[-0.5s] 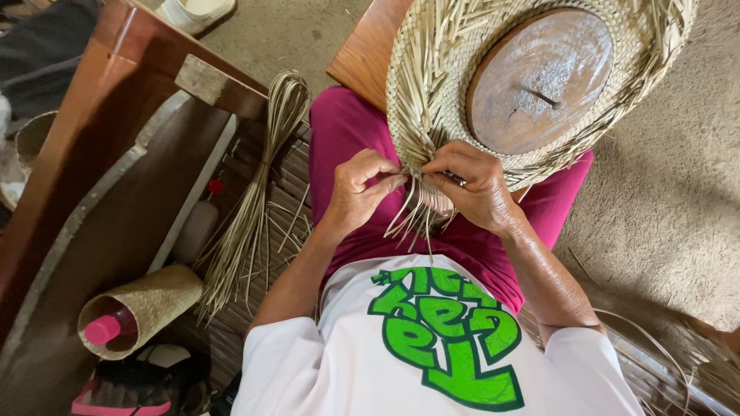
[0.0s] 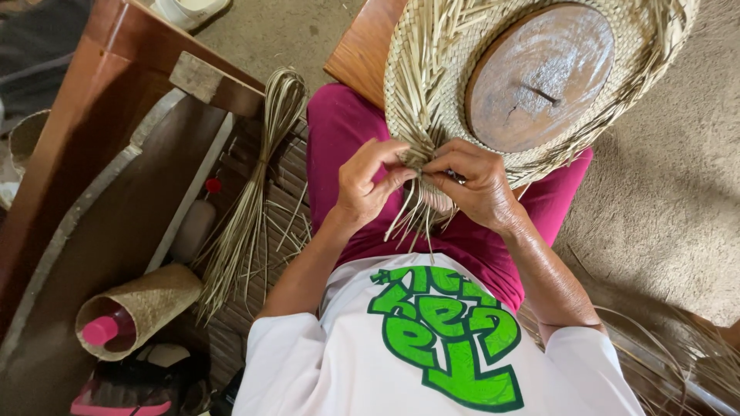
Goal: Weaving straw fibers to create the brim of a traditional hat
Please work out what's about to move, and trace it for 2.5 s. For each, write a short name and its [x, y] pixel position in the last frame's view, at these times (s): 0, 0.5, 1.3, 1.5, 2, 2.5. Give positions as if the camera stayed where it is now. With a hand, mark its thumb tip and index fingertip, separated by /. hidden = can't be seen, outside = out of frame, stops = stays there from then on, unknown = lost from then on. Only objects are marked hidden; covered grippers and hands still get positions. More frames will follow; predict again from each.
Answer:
left hand: [416, 171]/[411, 150] [397, 150]/[395, 138] [414, 155]/[411, 152] [410, 154]/[406, 150] [408, 157]/[400, 147] [412, 160]/[403, 149]
right hand: [424, 178]/[424, 174] [430, 171]/[420, 169] [480, 174]/[473, 169] [443, 176]/[427, 175] [438, 172]/[424, 170] [440, 171]/[429, 170]

